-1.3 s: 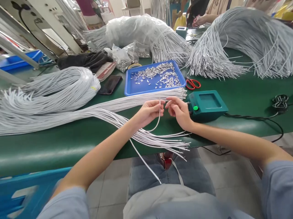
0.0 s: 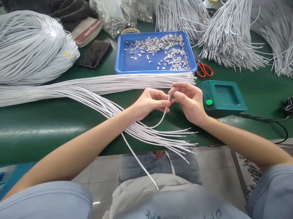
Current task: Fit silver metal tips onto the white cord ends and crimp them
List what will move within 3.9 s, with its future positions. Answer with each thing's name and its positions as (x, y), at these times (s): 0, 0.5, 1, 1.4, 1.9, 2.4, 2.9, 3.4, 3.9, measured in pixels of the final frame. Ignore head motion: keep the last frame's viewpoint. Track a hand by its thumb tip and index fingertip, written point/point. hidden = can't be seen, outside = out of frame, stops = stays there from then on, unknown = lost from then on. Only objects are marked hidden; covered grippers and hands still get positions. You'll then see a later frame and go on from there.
right hand: (173, 93)/(173, 87) (170, 93)/(173, 84) (174, 94)/(174, 87) (173, 92)/(174, 83) (175, 91)/(174, 83) (172, 94)/(174, 86) (172, 92)/(174, 85) (171, 91)/(175, 87) (180, 90)/(179, 86)

